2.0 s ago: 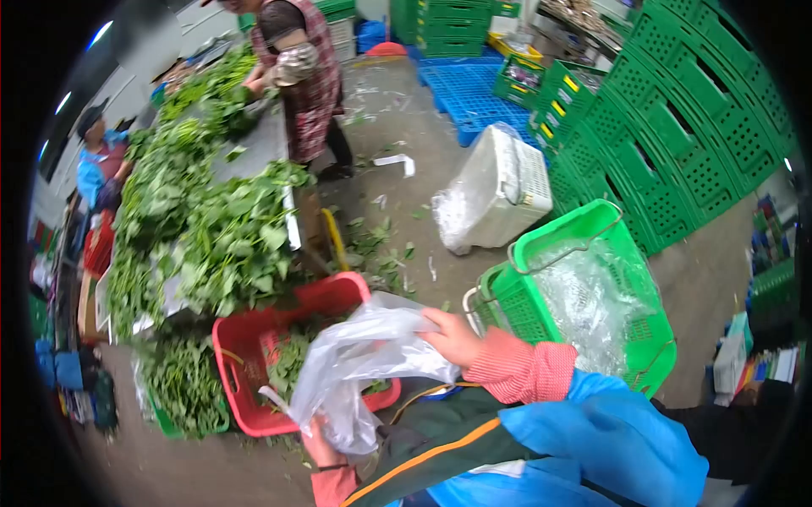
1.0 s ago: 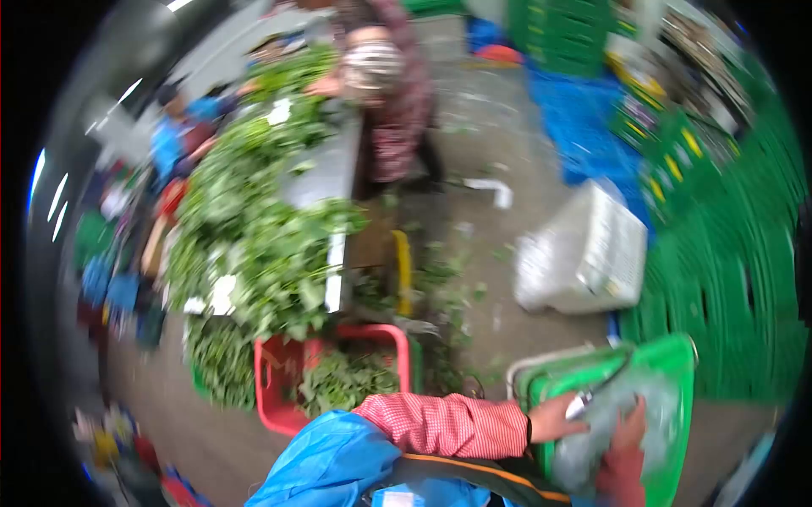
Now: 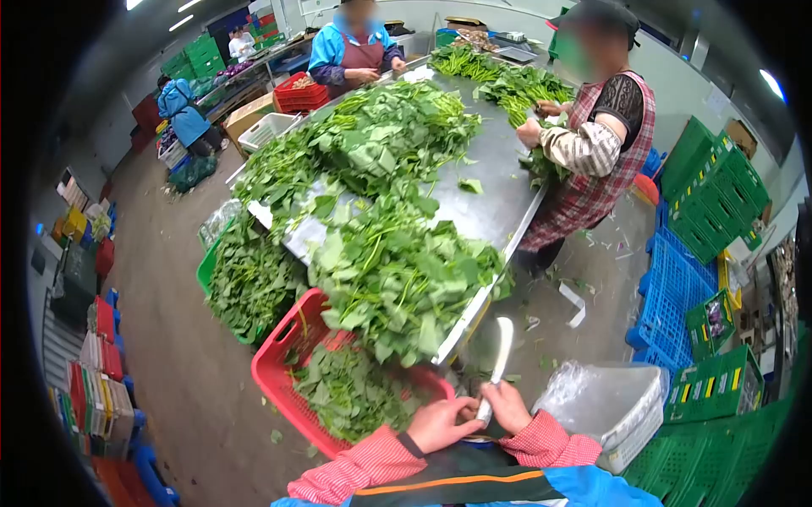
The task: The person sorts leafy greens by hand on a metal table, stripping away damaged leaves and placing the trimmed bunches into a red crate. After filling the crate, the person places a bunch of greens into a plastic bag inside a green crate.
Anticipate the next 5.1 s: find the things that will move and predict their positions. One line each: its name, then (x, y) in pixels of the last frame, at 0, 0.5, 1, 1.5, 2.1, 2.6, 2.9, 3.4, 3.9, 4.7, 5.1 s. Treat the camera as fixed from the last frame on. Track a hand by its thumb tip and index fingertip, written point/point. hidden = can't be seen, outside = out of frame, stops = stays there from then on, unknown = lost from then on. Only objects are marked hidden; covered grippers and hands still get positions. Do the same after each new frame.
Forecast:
white-handled curved knife: (499, 368) (541, 284) (518, 266) (486, 216) (487, 216) (497, 192) (493, 191) (499, 191) (482, 178) (489, 181) (489, 181)
heap of loose leaf trimmings: (403, 281) (388, 274) (374, 374) hidden hidden hidden hidden hidden hidden (361, 334) (361, 334)
loose bunch of leafy greens: hidden hidden hidden hidden (418, 105) (428, 148) (430, 156) (436, 168) (440, 187) (435, 194) (439, 199)
left hand: (478, 423)/(473, 401) (459, 264)/(451, 246) (354, 339)/(337, 340) (453, 131)/(449, 101) (414, 109)/(418, 100) (440, 169)/(439, 151) (459, 185)/(437, 163) (446, 187)/(442, 170) (468, 213)/(459, 193) (428, 208)/(408, 193) (459, 228)/(464, 233)
right hand: (485, 385)/(482, 390) (545, 282)/(543, 288) (525, 264)/(525, 270) (498, 202)/(497, 207) (497, 200)/(499, 205) (502, 180)/(503, 182) (498, 179)/(500, 181) (502, 180)/(503, 181) (493, 167)/(481, 152) (459, 197)/(464, 202) (468, 202)/(460, 194)

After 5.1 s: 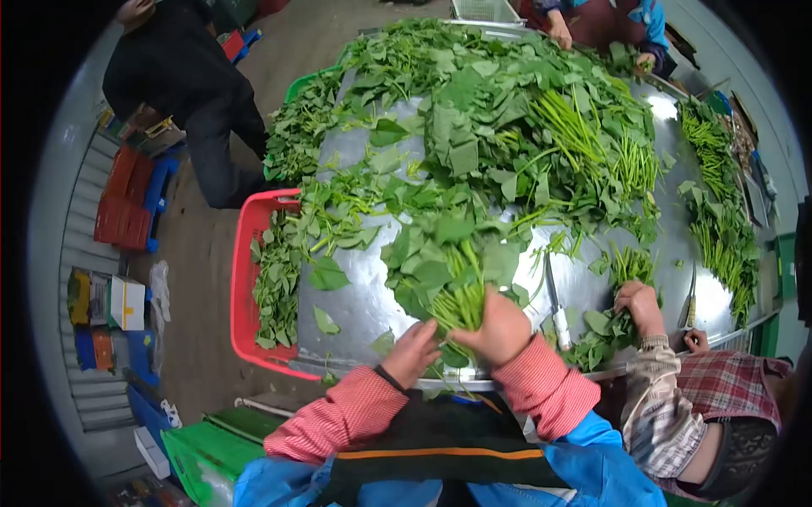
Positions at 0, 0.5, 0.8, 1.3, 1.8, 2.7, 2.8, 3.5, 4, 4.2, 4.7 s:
white-handled curved knife: (556, 302) (556, 302) (556, 302) (556, 302) (556, 302) (556, 302) (556, 302) (556, 300) (519, 288) (529, 306) (519, 322)
loose bunch of leafy greens: (447, 273) (423, 251) (432, 256) (339, 270) (441, 267) (430, 262) (415, 265) (409, 256) (402, 254) (401, 265) (408, 241)
left hand: (430, 321)/(440, 323) (377, 300)/(385, 290) (398, 312)/(414, 317) (381, 343)/(388, 322) (397, 328)/(406, 323) (406, 348)/(418, 312) (420, 342)/(452, 314) (427, 348)/(469, 316) (413, 314)/(419, 269) (409, 335)/(406, 282) (431, 285)/(457, 256)
right hand: (459, 319)/(482, 292) (436, 300)/(442, 280) (446, 303)/(448, 286) (384, 329)/(397, 292) (455, 311)/(452, 304) (447, 312)/(426, 316) (439, 327)/(424, 329) (554, 324)/(564, 314) (514, 319)/(526, 303) (521, 323)/(525, 314) (516, 345)/(515, 337)

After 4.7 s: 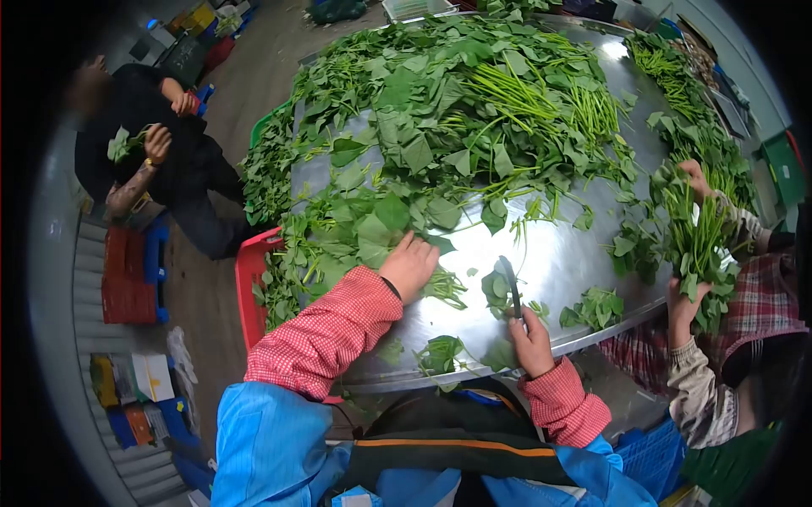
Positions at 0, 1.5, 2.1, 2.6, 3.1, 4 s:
white-handled curved knife: (514, 298) (427, 284) (544, 286) stops
loose bunch of leafy greens: (387, 247) (342, 301) (370, 284) (381, 285) (349, 269) (311, 306)
left hand: (419, 284)/(435, 249) (384, 315)/(382, 295) (356, 343)/(341, 324) (356, 333)/(340, 308) (393, 309)/(398, 294) (384, 313)/(381, 289)
right hand: (513, 321)/(512, 313) (453, 297)/(457, 292) (462, 302)/(477, 279) (448, 266)/(448, 276) (459, 277)/(453, 264) (439, 323)/(452, 320)

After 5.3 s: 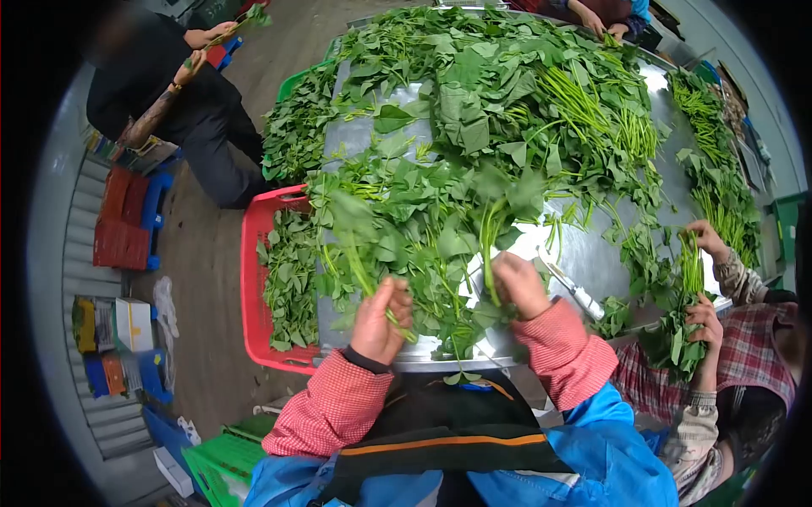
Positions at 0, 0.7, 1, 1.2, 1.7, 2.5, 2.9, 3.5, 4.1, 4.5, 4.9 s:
neat bundle of leafy stems: (364, 260) (396, 248) (394, 239) (283, 260) (354, 250) (415, 254) (349, 255) (398, 251) (375, 249) (411, 254) (383, 244)
left hand: (386, 276)/(401, 284) (411, 277)/(411, 273) (416, 286)/(418, 276) (320, 272)/(320, 263) (365, 279)/(374, 280) (437, 290)/(432, 284) (363, 271)/(367, 270) (411, 278)/(410, 278) (405, 278)/(398, 277) (441, 300)/(431, 283) (410, 280)/(402, 277)
right hand: (494, 264)/(490, 272) (464, 328)/(474, 335) (449, 290)/(438, 303) (481, 299)/(484, 304) (511, 242)/(511, 255) (448, 308)/(448, 304) (480, 288)/(492, 285) (464, 319)/(473, 314) (483, 289)/(493, 291) (462, 287)/(456, 282) (453, 341)/(449, 329)

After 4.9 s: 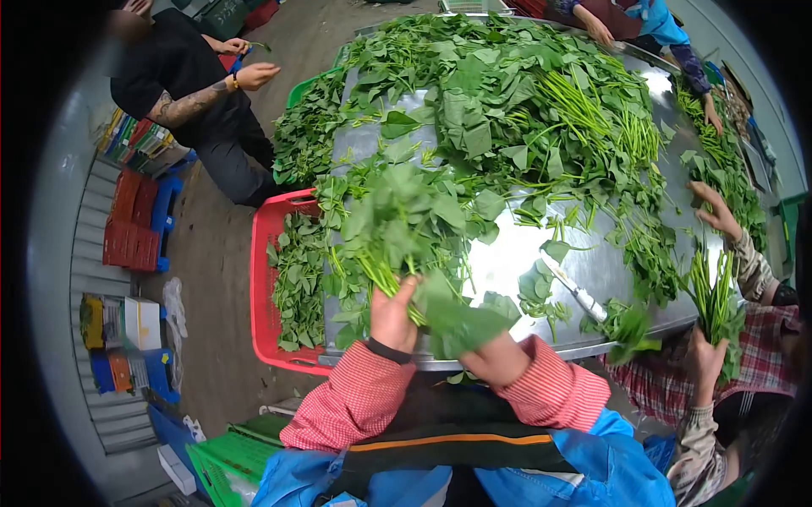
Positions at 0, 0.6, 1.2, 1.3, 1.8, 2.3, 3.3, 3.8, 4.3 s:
loose bunch of leafy greens: (449, 242) (449, 242) (449, 242) hidden hidden hidden (460, 251) (463, 256) (454, 258)
neat bundle of leafy stems: (387, 243) (363, 243) (365, 242) (380, 248) (398, 262) (379, 257) (345, 271) (340, 263) (360, 248)
left hand: (413, 278)/(405, 275) (380, 273)/(376, 271) (393, 270)/(392, 267) (415, 278)/(411, 273) (432, 305)/(421, 291) (405, 289)/(402, 284) (358, 297)/(364, 289) (365, 287)/(371, 284) (394, 269)/(396, 268)
right hand: (453, 338)/(449, 325) (447, 366)/(457, 357) (480, 270)/(488, 273) (480, 274)/(490, 276) (433, 296)/(442, 295) (485, 343)/(481, 329) (539, 251)/(553, 231) (504, 258)/(507, 249) (544, 256)/(555, 243)

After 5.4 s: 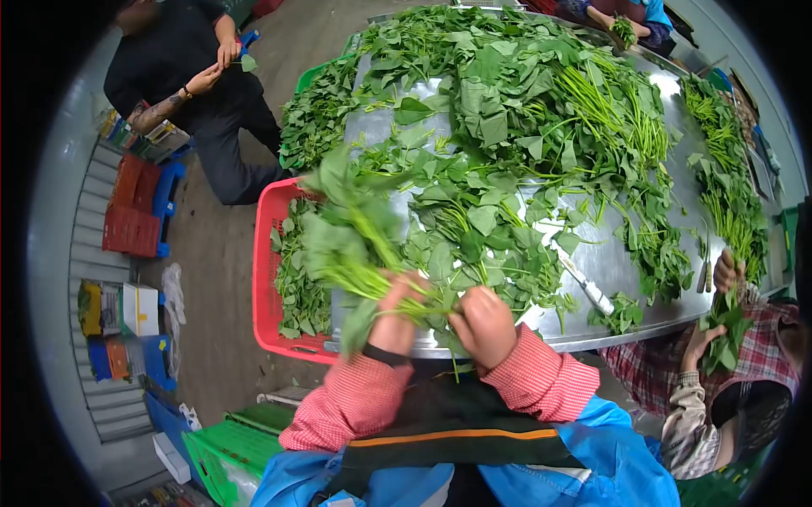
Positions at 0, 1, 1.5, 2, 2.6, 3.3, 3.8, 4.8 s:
neat bundle of leafy stems: (359, 251) (350, 234) (384, 244) (361, 262) (365, 252) (338, 254) (319, 243) (351, 258)
left hand: (406, 280)/(399, 274) (398, 262)/(397, 259) (424, 283)/(419, 275) (402, 280)/(396, 275) (396, 282)/(402, 269) (375, 286)/(371, 274) (366, 271)/(362, 263) (392, 293)/(387, 282)
right hand: (452, 323)/(460, 317) (511, 257)/(519, 246) (447, 310)/(442, 305) (450, 293)/(452, 302) (415, 295)/(421, 306) (418, 230)/(429, 223) (430, 223)/(431, 226) (411, 295)/(414, 293)

